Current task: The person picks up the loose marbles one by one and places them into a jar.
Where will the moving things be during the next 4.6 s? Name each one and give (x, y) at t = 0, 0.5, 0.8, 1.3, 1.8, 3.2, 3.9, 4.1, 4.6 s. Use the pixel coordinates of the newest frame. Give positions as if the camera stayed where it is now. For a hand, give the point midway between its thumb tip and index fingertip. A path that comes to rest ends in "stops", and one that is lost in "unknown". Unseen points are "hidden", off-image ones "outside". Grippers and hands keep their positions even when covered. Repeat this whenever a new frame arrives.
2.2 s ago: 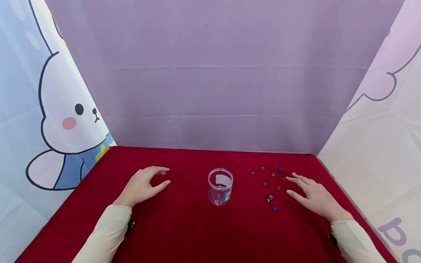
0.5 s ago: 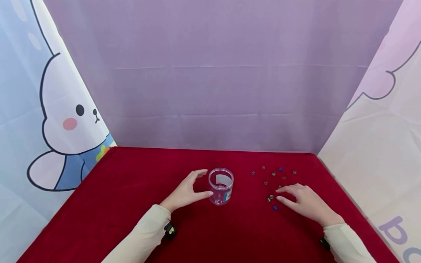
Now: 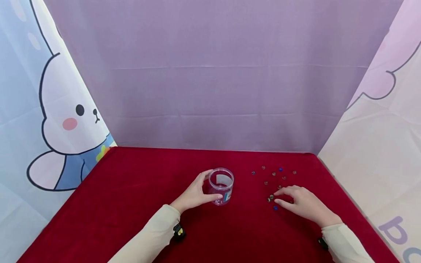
blue glass marble: (276, 208) (276, 208) (276, 208) (276, 208) (275, 208) (270, 197) (260, 189) (257, 187) (249, 181)
right hand: (275, 200) (274, 203) (274, 206) (271, 209) (272, 211) (268, 201) (258, 192) (255, 190) (246, 184)

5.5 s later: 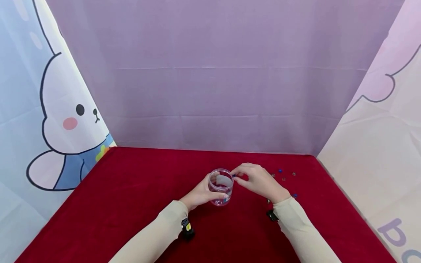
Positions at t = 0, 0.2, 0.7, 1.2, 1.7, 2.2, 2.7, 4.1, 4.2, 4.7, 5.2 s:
right hand: (232, 179) (229, 179) (227, 179) (229, 179) (236, 181) (245, 186) (255, 191) (265, 203) stops

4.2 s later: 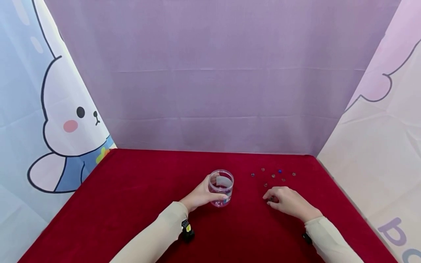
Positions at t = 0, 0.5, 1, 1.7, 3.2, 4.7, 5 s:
green swirled glass marble: (268, 201) (268, 201) (268, 201) (267, 199) (254, 184) (230, 177) (227, 179)
right hand: (266, 203) (265, 204) (266, 204) (265, 202) (252, 188) (228, 181) (225, 182)

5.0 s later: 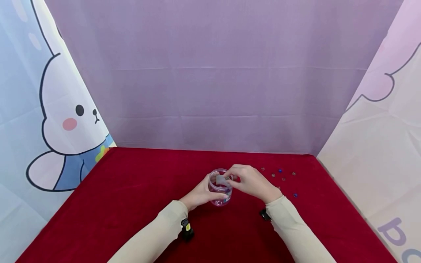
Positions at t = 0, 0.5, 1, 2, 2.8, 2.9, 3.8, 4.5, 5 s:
right hand: (225, 182) (223, 183) (228, 182) (249, 186) (264, 194) (265, 195) (270, 200) stops

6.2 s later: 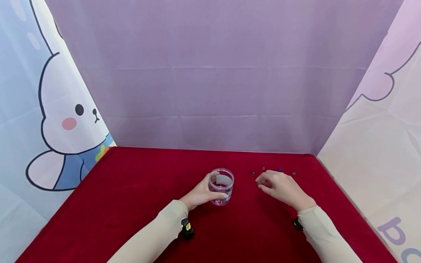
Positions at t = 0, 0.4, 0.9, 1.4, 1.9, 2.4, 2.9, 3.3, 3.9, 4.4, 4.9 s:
greenish clear glass marble: (259, 183) (253, 181) (245, 177) (235, 177) (227, 178) (225, 180) hidden hidden hidden hidden hidden
right hand: (258, 187) (252, 184) (242, 181) (233, 179) (226, 182) (222, 183) (223, 184) (227, 182) (237, 181) (248, 184) (261, 187)

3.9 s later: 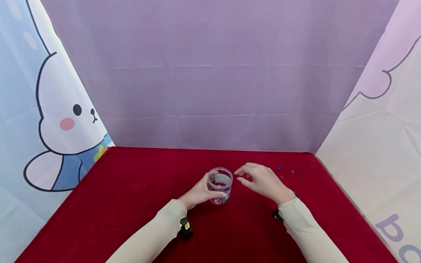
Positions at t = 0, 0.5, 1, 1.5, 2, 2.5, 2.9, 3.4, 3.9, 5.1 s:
dark clear glass marble: hidden hidden hidden (287, 203) (287, 203) (287, 203) (287, 203) (287, 203) (287, 201) (279, 193)
right hand: (237, 179) (248, 182) (261, 184) (273, 188) (283, 194) (287, 202) (287, 205) (285, 206) (285, 205) (278, 195)

